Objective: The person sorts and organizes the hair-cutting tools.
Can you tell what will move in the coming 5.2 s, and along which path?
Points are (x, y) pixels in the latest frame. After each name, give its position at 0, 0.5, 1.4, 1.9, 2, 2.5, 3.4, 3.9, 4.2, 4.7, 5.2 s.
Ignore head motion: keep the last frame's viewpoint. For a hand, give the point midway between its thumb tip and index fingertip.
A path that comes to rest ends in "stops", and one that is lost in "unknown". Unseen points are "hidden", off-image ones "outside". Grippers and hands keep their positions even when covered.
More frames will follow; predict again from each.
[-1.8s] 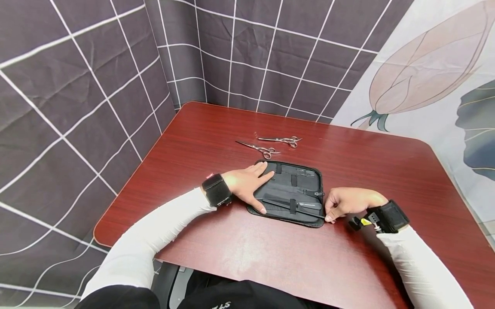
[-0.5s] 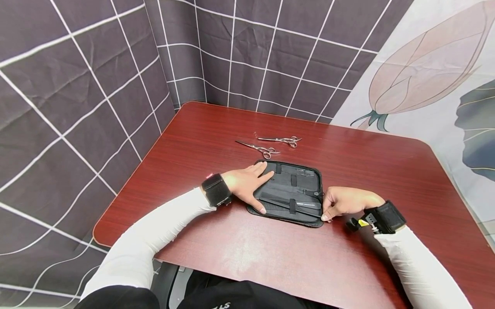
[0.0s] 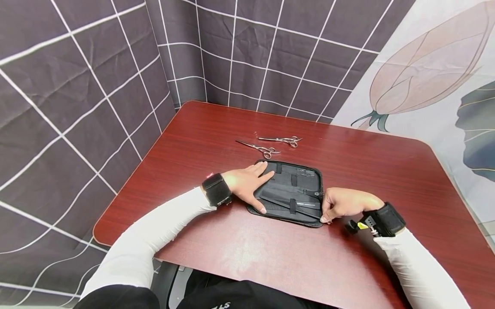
right hand: (332, 225) (332, 224) (321, 218) (320, 218) (320, 218) (320, 219) (313, 215) (307, 214) stops

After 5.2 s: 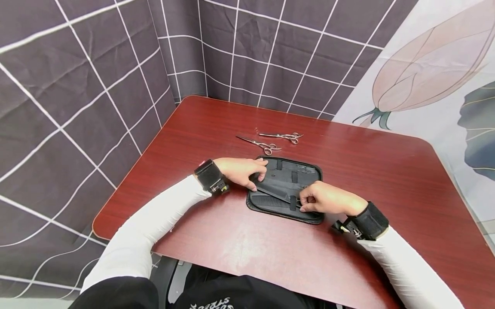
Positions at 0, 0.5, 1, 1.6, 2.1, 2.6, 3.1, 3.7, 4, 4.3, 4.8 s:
right hand: (309, 212) (310, 210) (309, 197) (289, 157) (278, 143) (276, 148) (276, 149) (275, 150) (275, 151) (277, 151) (279, 152)

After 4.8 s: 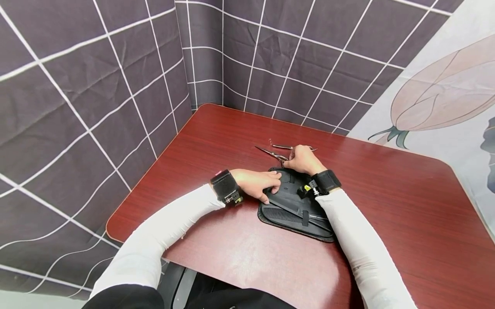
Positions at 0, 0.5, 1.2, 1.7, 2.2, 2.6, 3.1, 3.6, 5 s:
silver hair scissors: (275, 155) (283, 152) (292, 152) (302, 156) (322, 167) (336, 177) (348, 184) (347, 194) (337, 194)
right hand: (293, 165) (299, 161) (311, 160) (325, 167) (344, 174) (356, 183) (371, 189) (376, 195) (364, 198)

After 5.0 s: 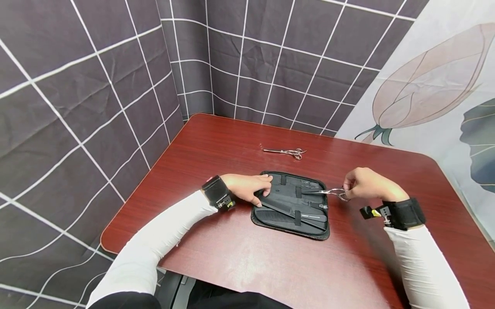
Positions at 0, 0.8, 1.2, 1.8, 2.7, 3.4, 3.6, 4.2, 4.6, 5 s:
silver hair scissors: (326, 192) (323, 194) (322, 194) (319, 194) (314, 193) (310, 192) (310, 192) (307, 192) stops
right hand: (352, 195) (347, 198) (345, 199) (341, 198) (336, 197) (333, 197) (332, 196) stops

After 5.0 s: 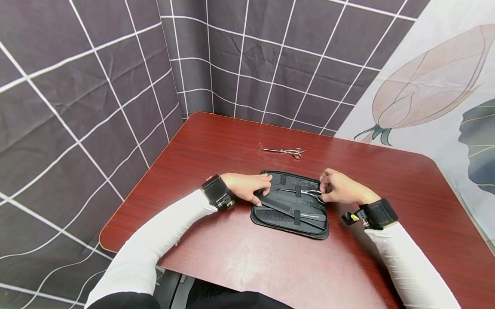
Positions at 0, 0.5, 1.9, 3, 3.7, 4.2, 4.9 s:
silver hair scissors: (304, 191) (302, 191) (295, 190) stops
right hand: (328, 197) (326, 196) (315, 195) stops

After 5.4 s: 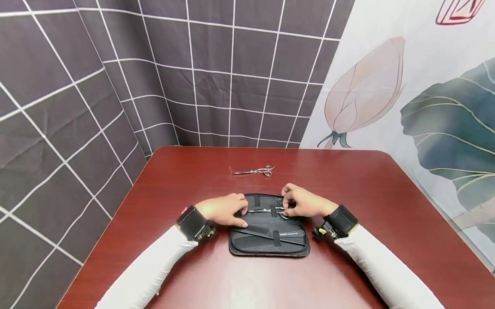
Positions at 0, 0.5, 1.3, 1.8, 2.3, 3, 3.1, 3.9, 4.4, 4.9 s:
left hand: (246, 222) (247, 221) (262, 190) (272, 174) (261, 172) (259, 171) (259, 171) (258, 172) stops

